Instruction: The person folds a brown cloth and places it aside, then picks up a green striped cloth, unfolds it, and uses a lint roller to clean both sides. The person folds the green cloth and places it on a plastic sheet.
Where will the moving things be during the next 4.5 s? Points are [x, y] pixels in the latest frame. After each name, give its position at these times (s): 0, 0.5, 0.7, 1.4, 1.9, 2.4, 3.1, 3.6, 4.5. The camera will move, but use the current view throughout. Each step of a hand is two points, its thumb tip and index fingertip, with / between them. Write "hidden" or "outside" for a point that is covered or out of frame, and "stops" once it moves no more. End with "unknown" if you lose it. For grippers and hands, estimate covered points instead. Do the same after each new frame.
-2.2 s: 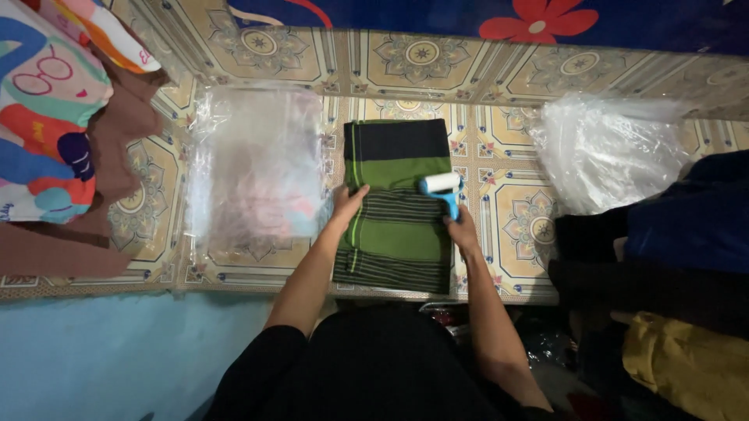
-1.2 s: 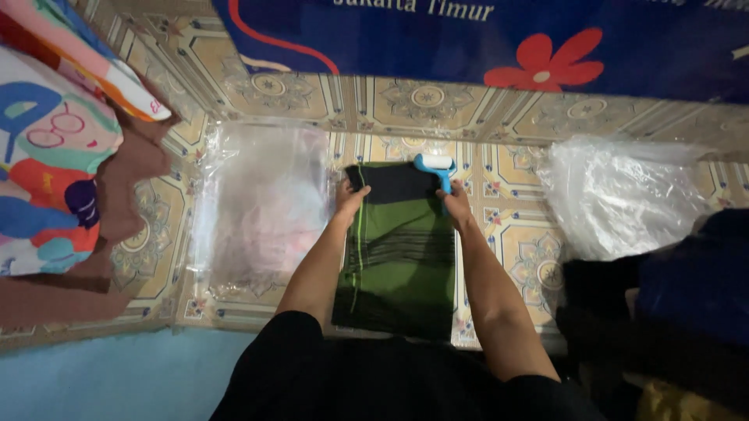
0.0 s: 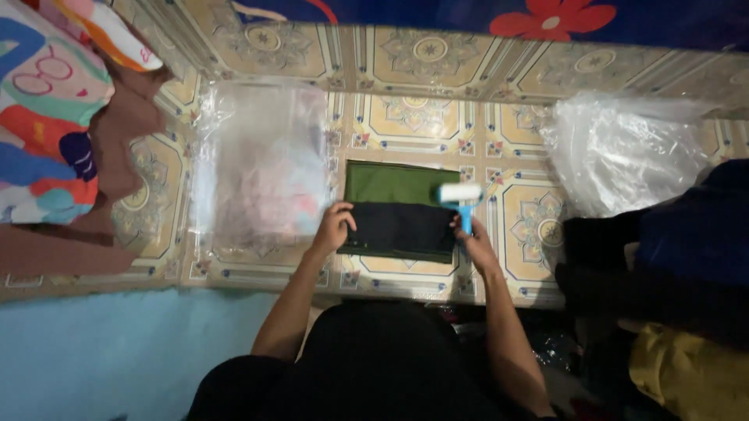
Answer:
green and black striped cloth: [400, 210] [401, 216] [398, 215] [398, 215] [398, 215] [398, 215] [399, 216] [404, 190] [403, 194]
blue-handled lint roller: [462, 201] [454, 214] [438, 226] [412, 222] [447, 205] [367, 180] [451, 160] [468, 140] [407, 207]
left hand: [345, 219]/[354, 225] [377, 248]/[382, 234] [348, 236]/[360, 230] [326, 222]/[333, 210] [348, 221]/[355, 216] [368, 235]/[372, 228] [361, 183]/[354, 160] [366, 160]/[358, 146] [339, 210]/[349, 199]
right hand: [455, 227]/[457, 220] [469, 237]/[467, 220] [453, 236]/[444, 222] [433, 228]/[425, 217] [468, 217]/[464, 212] [390, 191]/[383, 180] [448, 184]/[456, 177] [458, 167]/[464, 158] [419, 216]/[420, 207]

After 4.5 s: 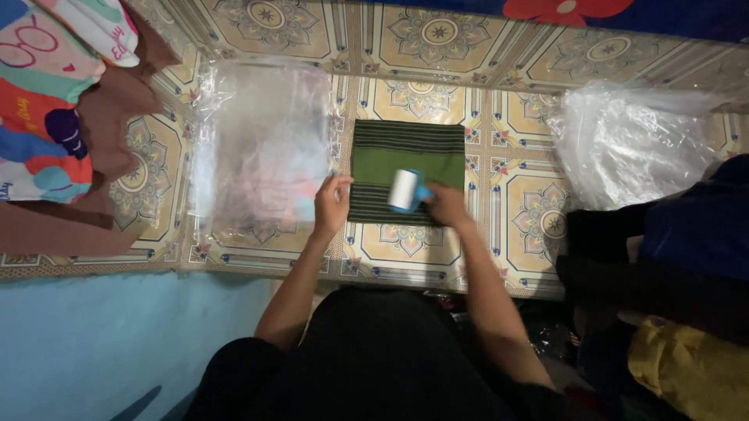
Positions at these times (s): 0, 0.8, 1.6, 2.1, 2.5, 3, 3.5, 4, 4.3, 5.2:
blue-handled lint roller: [412, 192] [432, 174] [455, 164] [415, 154] [498, 183] [506, 185] stops
clear plastic bag: hidden hidden hidden [262, 151] [262, 151] [262, 151] [262, 151] [262, 151] [264, 153] [327, 155]
left hand: [343, 193]/[354, 181] [413, 230]/[424, 211] [407, 224]/[411, 215] [400, 224]/[405, 202] [397, 225]/[402, 203] [380, 222]/[390, 206] [321, 217]/[325, 207] [261, 183]/[250, 169] [260, 176]/[253, 166] [304, 176]/[311, 147]
right hand: [424, 201]/[425, 192] [445, 182]/[444, 173] [481, 175]/[461, 156] [440, 174]/[424, 150] [494, 205]/[508, 194] [411, 210]/[424, 187] [354, 203]/[351, 185] [279, 185]/[271, 177] [275, 182]/[267, 173] [349, 146]/[331, 148]

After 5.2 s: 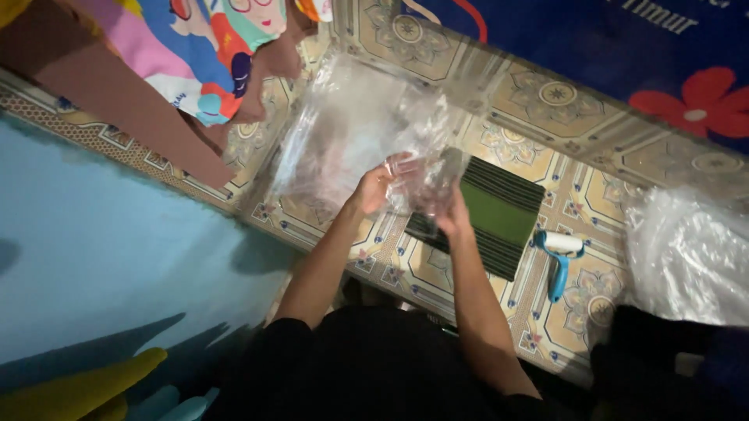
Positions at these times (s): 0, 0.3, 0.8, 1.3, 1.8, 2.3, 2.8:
clear plastic bag: [415, 164] [446, 187] [422, 186] [383, 157] [359, 127] stops
left hand: [395, 175]/[409, 152] [389, 182]/[389, 150] [398, 173]/[401, 166] [387, 168]/[368, 158] [346, 135]/[327, 107] [362, 149]/[345, 118] [341, 137]/[340, 120]
right hand: [448, 163]/[430, 159] [494, 196]/[499, 194] [463, 195]/[467, 195] [406, 149]/[405, 155] [356, 165]/[361, 141] [379, 151]/[383, 143] [373, 146]/[372, 139]

